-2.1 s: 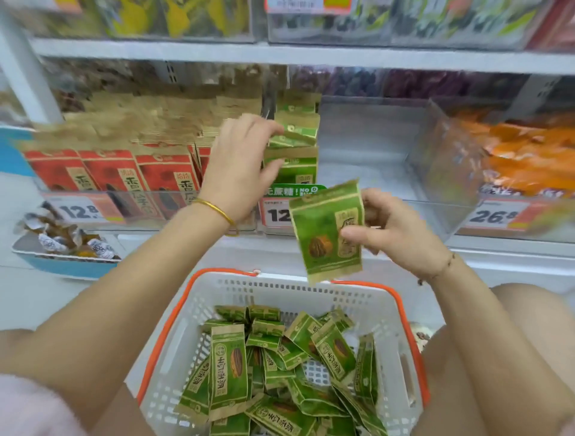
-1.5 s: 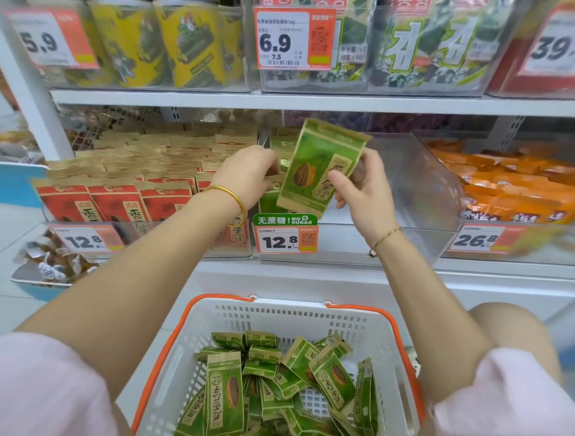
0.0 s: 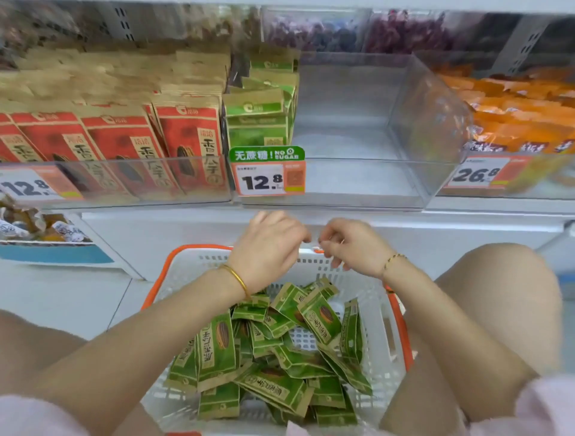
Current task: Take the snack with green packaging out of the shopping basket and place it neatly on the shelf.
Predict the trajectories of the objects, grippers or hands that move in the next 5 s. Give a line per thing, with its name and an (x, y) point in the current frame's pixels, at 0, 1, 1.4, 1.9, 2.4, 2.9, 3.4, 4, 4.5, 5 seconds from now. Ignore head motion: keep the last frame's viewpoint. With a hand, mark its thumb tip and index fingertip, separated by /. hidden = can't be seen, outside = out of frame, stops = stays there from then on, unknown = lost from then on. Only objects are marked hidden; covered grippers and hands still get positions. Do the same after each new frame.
green sunflower seed packet: (289, 301) (297, 285) (336, 234) (350, 87) (314, 90) (314, 100) stops
green sunflower seed packet: (320, 316) (320, 316) (320, 316) (320, 316) (320, 316) (320, 316) (320, 316) (321, 328) (301, 279) (370, 224)
left hand: (298, 239)/(305, 240) (288, 279)/(286, 260) (315, 200)/(314, 195) (309, 76)/(303, 75) (299, 96)/(293, 87) (310, 96)/(303, 83) (292, 289)/(294, 287) (273, 284)/(280, 281) (287, 291)/(283, 275) (337, 172)/(335, 153)
right hand: (325, 240)/(321, 242) (305, 260)/(303, 264) (337, 229)/(334, 211) (353, 80)/(358, 78) (322, 89)/(334, 83) (326, 103)/(341, 92) (324, 262)/(316, 261) (320, 305)/(312, 301) (329, 259)/(325, 260) (353, 210)/(344, 203)

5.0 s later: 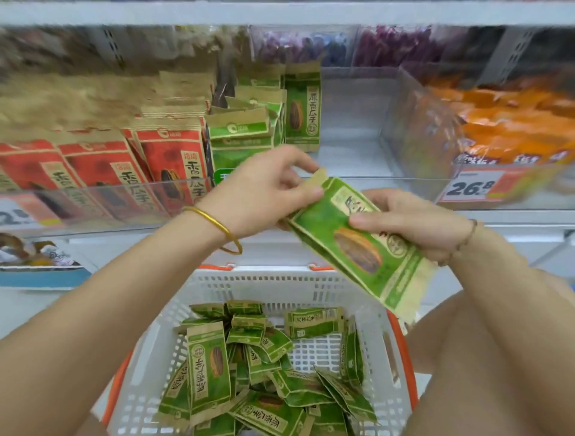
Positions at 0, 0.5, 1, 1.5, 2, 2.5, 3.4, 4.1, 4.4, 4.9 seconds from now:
green sunflower seed packet: (361, 245) (316, 124) (300, 117) (300, 116) (303, 135) stops
green sunflower seed packet: (314, 322) (314, 322) (314, 322) (314, 322) (314, 322) (309, 318) (305, 330) (327, 287) (362, 190) (313, 123)
left hand: (324, 193)/(322, 172) (286, 120)/(280, 103) (285, 121)/(281, 98) (289, 119)/(285, 96) (303, 236)/(311, 227) (282, 305)/(289, 300) (280, 315)/(273, 313) (313, 263)/(322, 236) (309, 153)/(305, 150) (277, 149)/(269, 126)
right hand: (342, 233)/(333, 223) (310, 121)/(330, 111) (315, 115)/(318, 102) (305, 130)/(321, 111) (331, 207)/(323, 204) (335, 326)/(325, 316) (321, 317)/(315, 319) (334, 244)/(329, 241) (366, 163)/(340, 178) (323, 114)/(327, 101)

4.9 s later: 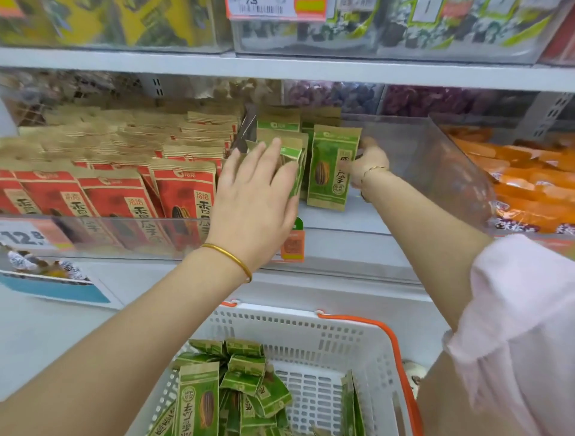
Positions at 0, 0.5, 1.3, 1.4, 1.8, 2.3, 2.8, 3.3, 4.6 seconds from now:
green sunflower seed packet: (350, 405) (350, 405) (350, 405) (350, 405) (352, 427) (332, 405) (306, 368) (376, 332) (322, 167)
left hand: (289, 197)/(284, 172) (292, 195)/(286, 172) (293, 228)/(302, 204) (297, 281)/(309, 262) (276, 360)/(285, 348) (288, 361)/(294, 343) (294, 356)/(288, 326) (323, 232)/(320, 224) (279, 213)/(290, 166)
right hand: (343, 159)/(349, 146) (346, 154)/(347, 148) (353, 177)/(360, 164) (339, 253)/(342, 244) (356, 395)/(349, 394) (340, 380)/(340, 386) (331, 354)/(325, 373) (369, 299)/(348, 291) (333, 172)/(347, 163)

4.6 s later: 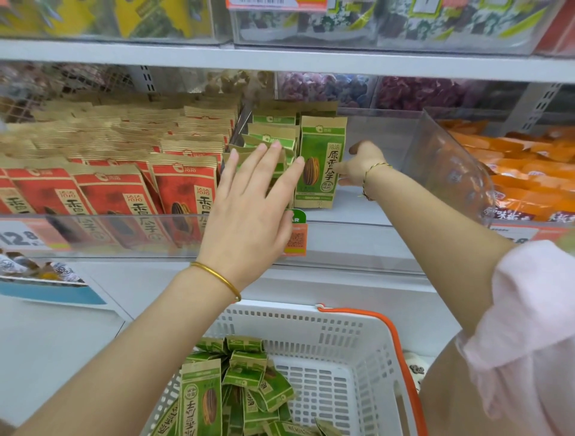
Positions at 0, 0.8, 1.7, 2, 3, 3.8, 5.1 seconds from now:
green sunflower seed packet: hidden (250, 348) (306, 360) (326, 345) (357, 163) (320, 174) (323, 177)
left hand: (282, 207)/(292, 160) (237, 354)/(246, 345) (289, 315)/(289, 312) (294, 299)/(300, 298) (286, 204)/(287, 162) (282, 204)/(289, 162) (241, 343)/(252, 341)
right hand: (331, 166)/(345, 157) (305, 340)/(300, 337) (315, 298)/(305, 320) (315, 305)/(293, 325) (372, 152)/(360, 150) (323, 173)/(343, 166) (303, 334)/(298, 331)

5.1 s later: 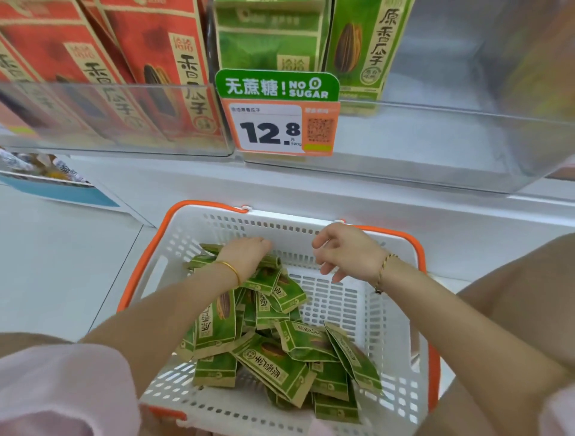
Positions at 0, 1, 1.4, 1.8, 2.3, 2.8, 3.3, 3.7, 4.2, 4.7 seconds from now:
green sunflower seed packet: (265, 263) (322, 244) (441, 236) outside (366, 33) (369, 30) (377, 65) stops
green sunflower seed packet: (354, 358) (354, 358) (354, 358) (354, 358) (354, 358) (354, 358) (354, 358) (358, 367) (362, 309) (363, 225)
left hand: (253, 253)/(264, 251) (337, 211)/(321, 178) (369, 93)/(371, 118) (311, 76)/(329, 17) (307, 94)/(318, 35) (304, 93)/(324, 40) (306, 273)/(298, 274) (302, 263)/(299, 264) (328, 283)/(337, 225) (357, 223)/(353, 182)
right hand: (319, 249)/(314, 246) (327, 240)/(329, 217) (442, 167)/(398, 179) outside (379, 47)/(405, 26) (390, 43)/(433, 15) (335, 319)/(351, 316) (358, 362)/(352, 360) (370, 277)/(354, 264) (441, 117)/(375, 214)

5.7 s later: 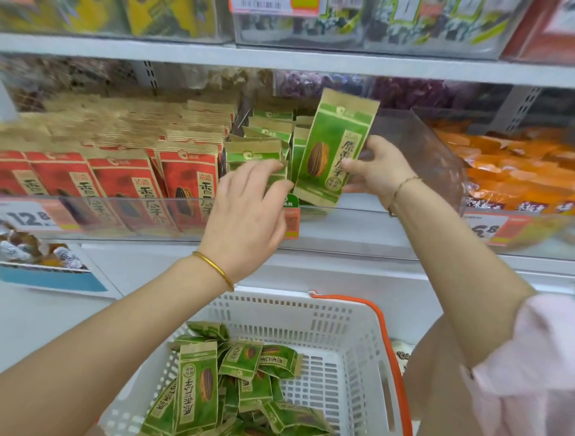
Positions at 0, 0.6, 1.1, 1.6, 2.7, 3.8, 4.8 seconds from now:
green sunflower seed packet: (336, 148) (313, 177) (313, 187) (313, 187) (313, 187) hidden hidden
green sunflower seed packet: (241, 360) (241, 360) (241, 360) (246, 353) (371, 181) (311, 184) (311, 184)
left hand: (273, 210)/(280, 187) (270, 216)/(281, 191) (254, 301)/(263, 296) (232, 387)/(245, 373) (291, 184)/(296, 186) (270, 237)/(286, 227) (249, 334)/(255, 330)
right hand: (343, 164)/(346, 149) (321, 184)/(344, 169) (287, 303)/(294, 300) (287, 326)/(290, 323) (377, 163)/(367, 162) (331, 194)/(346, 176) (300, 376)/(293, 374)

